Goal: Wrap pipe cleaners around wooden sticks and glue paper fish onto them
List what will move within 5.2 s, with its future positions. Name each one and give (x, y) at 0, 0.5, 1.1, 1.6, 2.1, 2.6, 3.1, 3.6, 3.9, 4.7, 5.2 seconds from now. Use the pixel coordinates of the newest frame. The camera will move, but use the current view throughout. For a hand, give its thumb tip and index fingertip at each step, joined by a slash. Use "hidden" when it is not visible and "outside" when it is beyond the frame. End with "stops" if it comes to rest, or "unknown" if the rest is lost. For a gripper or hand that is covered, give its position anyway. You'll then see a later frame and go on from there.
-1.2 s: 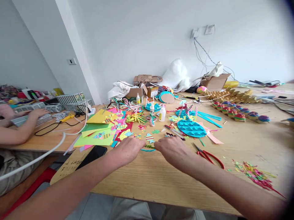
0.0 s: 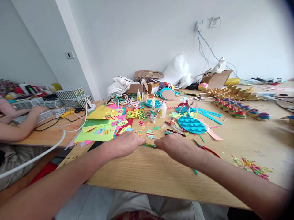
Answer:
green pipe cleaner: (149, 145) (150, 134) (149, 135) (151, 134) (148, 133) (153, 146) (150, 130) (150, 139) (156, 138) (152, 128) (153, 125)
thin wooden stick: hidden (171, 131) (164, 131) (165, 130) (155, 130) (168, 153) (158, 128) (167, 132) (176, 136) (162, 126) (164, 124)
left hand: (140, 143)/(139, 149) (144, 135)/(142, 142) (142, 138)/(145, 137) (150, 136)/(147, 144) (145, 133)/(144, 136) (149, 147)/(148, 153) (148, 131)/(149, 135) (147, 139)/(143, 145) (152, 139)/(153, 147) (144, 131)/(146, 131) (147, 127)/(149, 128)
right hand: (163, 145)/(160, 150) (159, 134)/(159, 138) (158, 132)/(159, 141) (155, 134)/(155, 142) (149, 135)/(148, 140) (156, 145)/(159, 152) (152, 131)/(151, 135) (154, 140)/(155, 143) (160, 134)/(160, 139) (153, 126)/(153, 131) (154, 124)/(157, 128)

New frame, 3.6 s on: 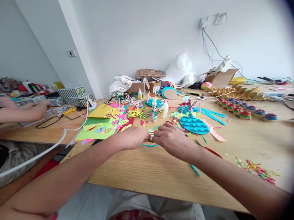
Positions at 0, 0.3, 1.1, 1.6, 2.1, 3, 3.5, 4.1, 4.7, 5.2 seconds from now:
green pipe cleaner: (151, 139) (157, 135) (154, 127) (155, 124) (149, 125) (145, 129) (142, 131) (163, 127) (166, 128) (176, 118)
thin wooden stick: (169, 132) (178, 136) (164, 125) (166, 124) (164, 125) (168, 140) (156, 162) stops
left hand: (148, 139)/(144, 144) (154, 139)/(154, 147) (145, 130)/(147, 130) (149, 127)/(150, 127) (146, 128)/(148, 131) (140, 133)/(134, 136) (147, 117)/(154, 124) (147, 115)/(155, 126) (155, 132)/(156, 133) (152, 129)/(152, 123)
right hand: (155, 140)/(156, 143) (161, 135)/(161, 139) (154, 126)/(155, 131) (155, 124)/(158, 128) (167, 130)/(163, 126) (184, 144)/(182, 146) (170, 149)/(165, 147) (171, 132)/(168, 132) (172, 133)/(170, 135) (182, 127)/(179, 125)

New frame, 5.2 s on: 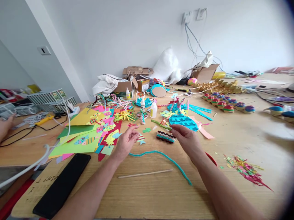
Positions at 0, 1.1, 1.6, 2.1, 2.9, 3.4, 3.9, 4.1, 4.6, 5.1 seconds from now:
green pipe cleaner: (161, 125) (165, 142) (162, 138) (164, 146) stops
long turquoise pipe cleaner: (164, 156) (164, 156) (164, 156) (164, 156) (160, 140) (154, 135) (146, 126) (149, 164) (133, 161) (134, 135)
left hand: (139, 135)/(139, 128) (140, 141)/(144, 140) (139, 141)/(143, 141) (130, 132)/(135, 128) (138, 142)/(138, 145) (127, 130)/(127, 133) (118, 123)/(124, 121) (131, 134)/(133, 123) (148, 158)/(154, 155) (131, 131)/(136, 134)
right hand: (171, 130)/(167, 128) (170, 139)/(169, 139) (168, 139)/(166, 140) (163, 145)/(162, 146) (160, 141)/(162, 147) (176, 144)/(174, 145) (177, 141)/(175, 141) (170, 147)/(168, 147) (166, 149)/(163, 148) (164, 153)/(167, 159)

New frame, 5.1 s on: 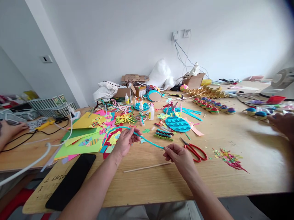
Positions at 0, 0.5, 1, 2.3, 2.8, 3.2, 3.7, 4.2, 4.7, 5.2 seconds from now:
long turquoise pipe cleaner: (136, 134) (142, 137) (154, 137) (155, 158) (152, 180) (158, 173) (145, 169) (152, 168) (159, 168) (168, 172)
red-handled scissors: (193, 150) (193, 150) (193, 150) (191, 146) (156, 146) (165, 136) (174, 167) (177, 165) (181, 165) (191, 168)
left hand: (134, 129)/(138, 131) (123, 123)/(126, 123) (122, 123)/(126, 123) (132, 127)/(138, 129) (147, 133)/(154, 136) (154, 141)/(155, 142) (152, 143)/(152, 143) (167, 146)/(162, 146) (171, 149)/(168, 147) (179, 151)/(177, 149)
right hand: (163, 147)/(165, 152) (172, 148)/(173, 155) (185, 147)/(186, 155) (194, 152)/(193, 146) (145, 147)/(150, 146) (153, 138)/(160, 138) (166, 158)/(174, 167) (169, 159)/(175, 168) (172, 159)/(181, 170) (180, 158)/(190, 172)

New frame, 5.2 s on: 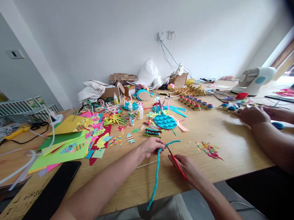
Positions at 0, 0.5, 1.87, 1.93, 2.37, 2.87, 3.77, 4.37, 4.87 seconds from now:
thin wooden stick: (143, 166) (143, 166) (143, 166) (143, 166) (143, 166) (143, 166) (143, 166) (126, 147) (129, 149)
long turquoise pipe cleaner: (158, 169) (155, 174) (126, 176) (125, 176) (119, 177) (124, 177) (133, 143) (143, 149) (136, 144)
red-handled scissors: (176, 163) (180, 159) hidden hidden (184, 150) stops
short turquoise pipe cleaner piece: hidden (173, 139) (170, 149) (168, 150) hidden hidden (206, 152) stops
left hand: (167, 148)/(165, 146) (165, 146)/(162, 145) (138, 142)/(137, 141) (136, 141)/(136, 140) (128, 140)/(127, 139) (131, 140)/(131, 138) (127, 137)/(126, 138) (109, 129)/(111, 128) (116, 130)/(119, 129)
right hand: (168, 155)/(176, 167) (171, 150)/(177, 164) (175, 147)/(170, 148) (173, 148)/(170, 150) (186, 134)/(184, 137) (176, 144)/(174, 148) (137, 146)/(136, 151) (144, 153)/(145, 156) (133, 146)/(136, 151)

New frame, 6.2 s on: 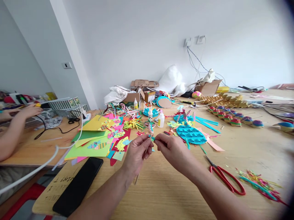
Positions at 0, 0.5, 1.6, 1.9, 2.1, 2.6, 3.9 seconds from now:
thin wooden stick: (142, 160) (143, 163) (139, 154) (154, 145) (150, 142) (149, 137) (152, 167)
long turquoise pipe cleaner: (183, 136) (193, 140) (168, 157) (203, 174) (188, 184) (185, 173) (176, 113)
left hand: (151, 140)/(151, 138) (155, 140)/(155, 137) (164, 158)/(169, 164) (158, 148)/(159, 150) (152, 143)/(153, 142) (152, 137)/(151, 136) (150, 131)/(148, 130)
right hand: (158, 140)/(156, 148) (161, 141)/(160, 147) (174, 150)/(172, 156) (162, 144)/(165, 148) (156, 143)/(158, 149) (154, 138)/(154, 142) (150, 140)/(145, 130)

